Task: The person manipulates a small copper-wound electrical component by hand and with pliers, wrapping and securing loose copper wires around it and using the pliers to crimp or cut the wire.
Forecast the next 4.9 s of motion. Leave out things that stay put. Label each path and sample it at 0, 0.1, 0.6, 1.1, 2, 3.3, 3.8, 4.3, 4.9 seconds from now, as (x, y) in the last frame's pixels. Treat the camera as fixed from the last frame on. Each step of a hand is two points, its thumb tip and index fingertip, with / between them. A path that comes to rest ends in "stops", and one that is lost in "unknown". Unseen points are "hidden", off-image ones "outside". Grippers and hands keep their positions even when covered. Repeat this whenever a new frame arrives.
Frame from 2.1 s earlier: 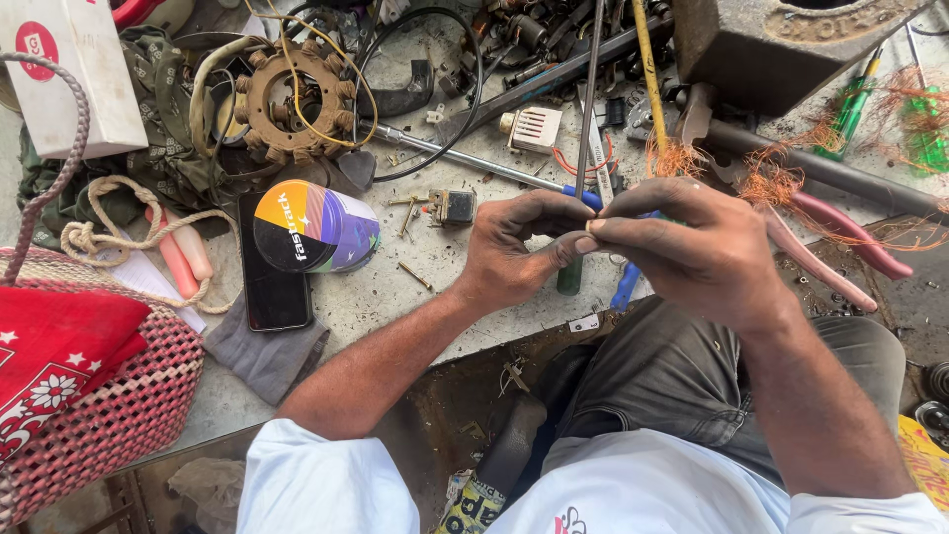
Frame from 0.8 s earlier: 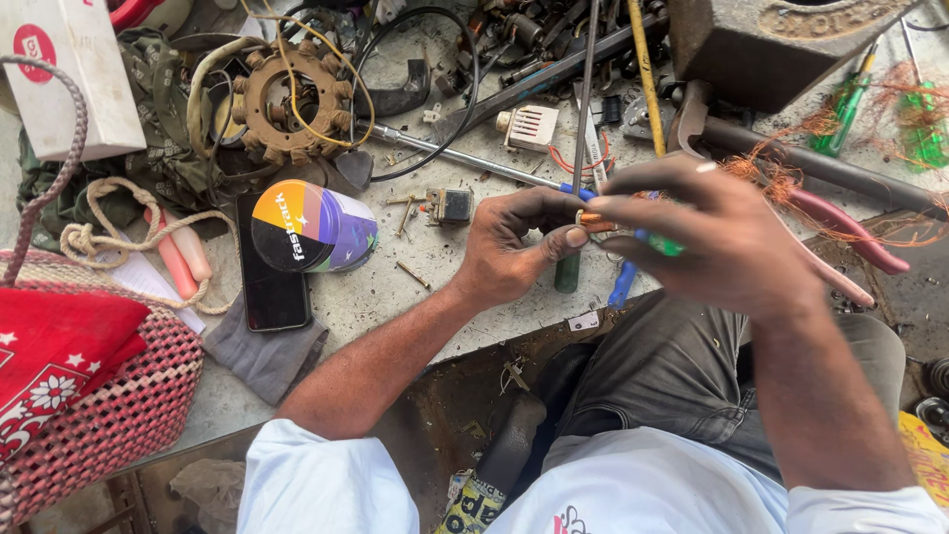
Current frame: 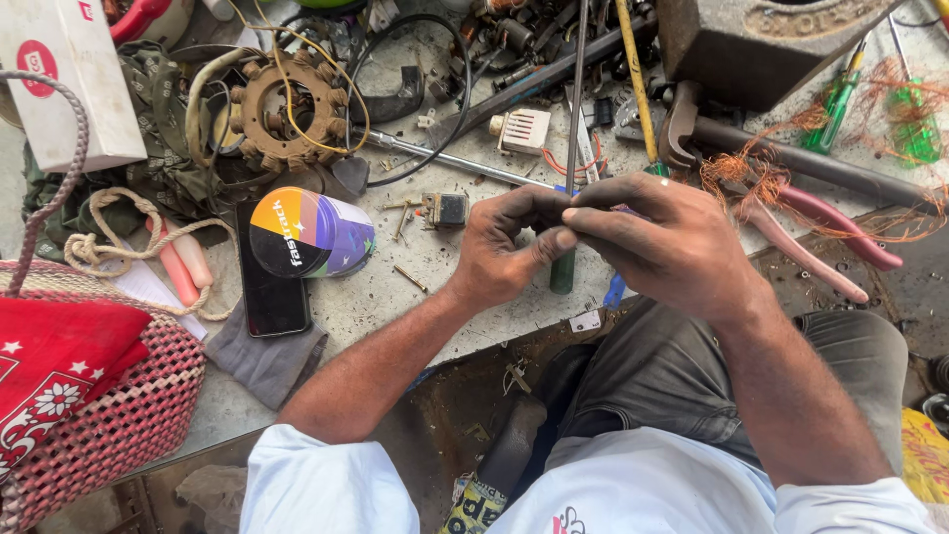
left hand: (573, 243)/(576, 212) (576, 254)/(575, 206) (574, 242)/(576, 205) (574, 245)/(576, 211) (566, 228)/(564, 198) (568, 240)/(561, 204) (560, 226)/(557, 203) (567, 228)/(569, 200) (567, 230)/(573, 203)
right hand: (584, 241)/(570, 216) (586, 240)/(576, 211) (587, 238)/(588, 209) (586, 241)/(576, 216) (623, 199)/(618, 211) (611, 210)/(615, 205) (661, 180)/(661, 186) (605, 218)/(612, 212) (584, 252)/(592, 201)

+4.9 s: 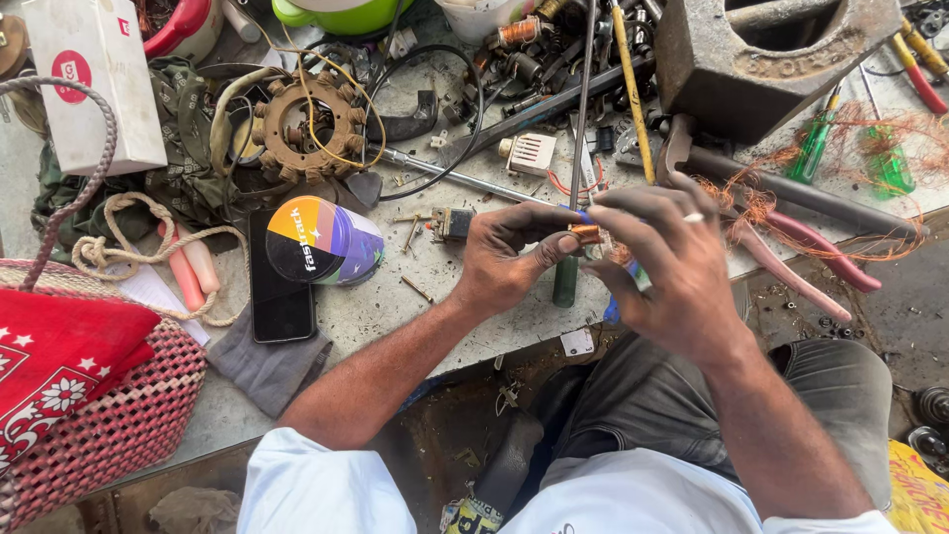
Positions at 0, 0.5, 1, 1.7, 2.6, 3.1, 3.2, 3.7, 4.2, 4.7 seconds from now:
left hand: (570, 247)/(576, 223) (573, 248)/(579, 224) (573, 248)/(578, 225) (576, 252)/(580, 229) (575, 253)/(581, 225) (575, 258)/(580, 230) (576, 255)/(580, 229) (576, 258)/(580, 232) (570, 255)/(577, 235) (578, 267)/(582, 231)
right hand: (586, 268)/(595, 220) (592, 264)/(603, 220) (596, 264)/(598, 224) (601, 256)/(607, 229) (582, 261)/(581, 238) (604, 261)/(612, 233) (583, 274)/(586, 237) (602, 264)/(605, 236) (582, 269)/(582, 237) (594, 265)/(597, 238)

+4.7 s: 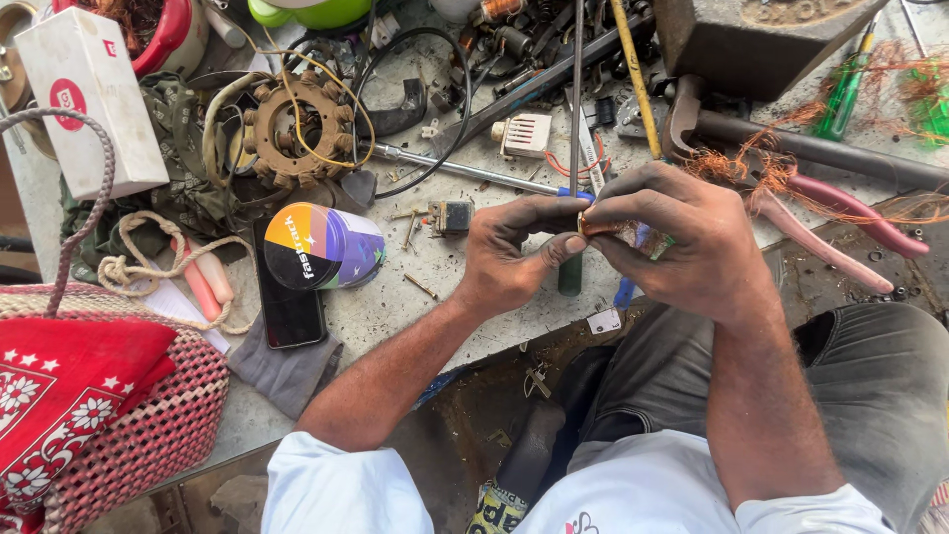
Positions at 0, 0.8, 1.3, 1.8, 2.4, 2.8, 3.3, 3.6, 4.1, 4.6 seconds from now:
small copper-wound coil: (593, 225) (596, 226) (594, 229) (591, 232) (589, 230) (586, 227) (570, 214) (578, 221) (586, 224) (585, 228)
tuft of loose copper wire: hidden hidden hidden hidden (635, 236) (624, 230) (658, 210) (635, 236) stops
left hand: (580, 247)/(583, 207) (581, 249)/(583, 212) (578, 251)/(578, 216) (580, 255)/(578, 218) (576, 251)/(574, 217) (573, 248)/(571, 214) (557, 230)/(556, 204) (567, 243)/(565, 206) (574, 246)/(573, 212) (572, 245)/(573, 213)
right hand: (595, 244)/(593, 216) (601, 255)/(601, 208) (589, 251)/(590, 221) (601, 249)/(597, 224) (621, 238)/(630, 216) (621, 238)/(627, 219) (749, 169)/(763, 153) (621, 247)/(631, 216) (601, 239)/(609, 225) (600, 248)/(603, 224)

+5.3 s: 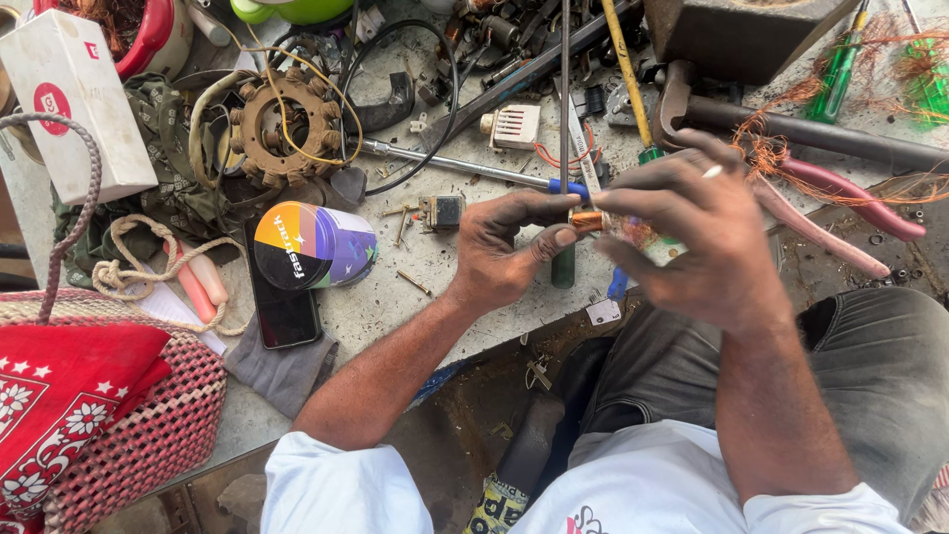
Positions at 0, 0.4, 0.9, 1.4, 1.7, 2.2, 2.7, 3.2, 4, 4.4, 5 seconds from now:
right hand: (591, 246)/(601, 208) (602, 247)/(599, 221) (604, 248)/(602, 222) (608, 246)/(610, 219) (591, 245)/(589, 218) (607, 240)/(611, 209) (595, 246)/(598, 217) (605, 245)/(607, 218) (599, 243)/(602, 218) (607, 226)/(617, 209) (584, 240)/(580, 217)

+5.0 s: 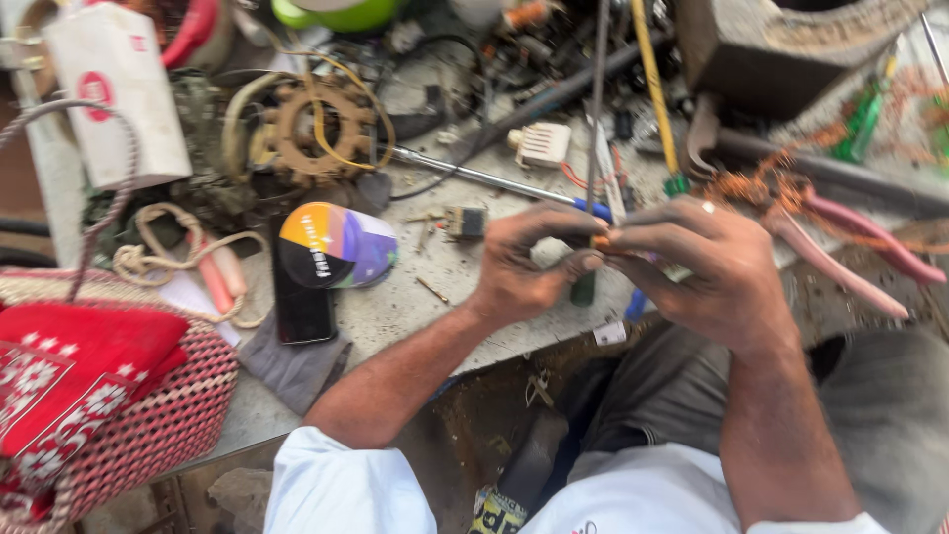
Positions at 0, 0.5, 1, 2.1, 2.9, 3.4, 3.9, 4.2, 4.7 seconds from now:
small copper-wound coil: (603, 242) (598, 237) (607, 262) (573, 283) (568, 267) (571, 266) (562, 266) (571, 283) (559, 265)
tuft of loose copper wire: hidden hidden hidden (573, 280) (579, 255) (577, 238) (564, 250) (578, 234) (567, 228)
left hand: (598, 264)/(599, 232) (592, 262)/(585, 229) (596, 278)/(595, 258) (571, 304)/(565, 275) (573, 281)/(561, 262) (570, 291)/(557, 263) (566, 292)/(542, 275) (571, 310)/(555, 286) (553, 286)/(547, 260)
right hand: (613, 264)/(614, 240) (628, 248)/(635, 239) (621, 239)/(621, 239) (593, 275)/(604, 267) (579, 276)/(584, 267) (587, 261)/(596, 255) (576, 309)/(583, 298) (597, 222)/(599, 212) (591, 275)/(583, 272)

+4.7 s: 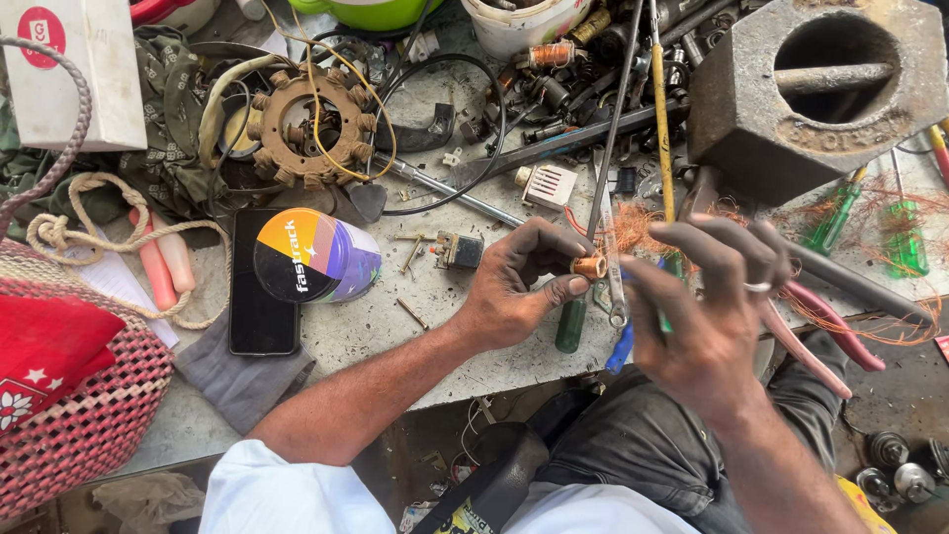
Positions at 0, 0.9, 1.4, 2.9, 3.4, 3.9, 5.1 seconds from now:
left hand: (581, 287)/(575, 261) (578, 292)/(596, 254) (584, 300)/(589, 260) (592, 303)/(596, 262) (591, 297)/(594, 266) (583, 299)/(588, 282) (583, 287)/(583, 248)
right hand: (622, 280)/(621, 276) (606, 280)/(615, 274) (598, 287)/(604, 266) (598, 292)/(608, 284) (598, 286)/(610, 271) (595, 294)/(604, 272) (594, 275)/(603, 258)

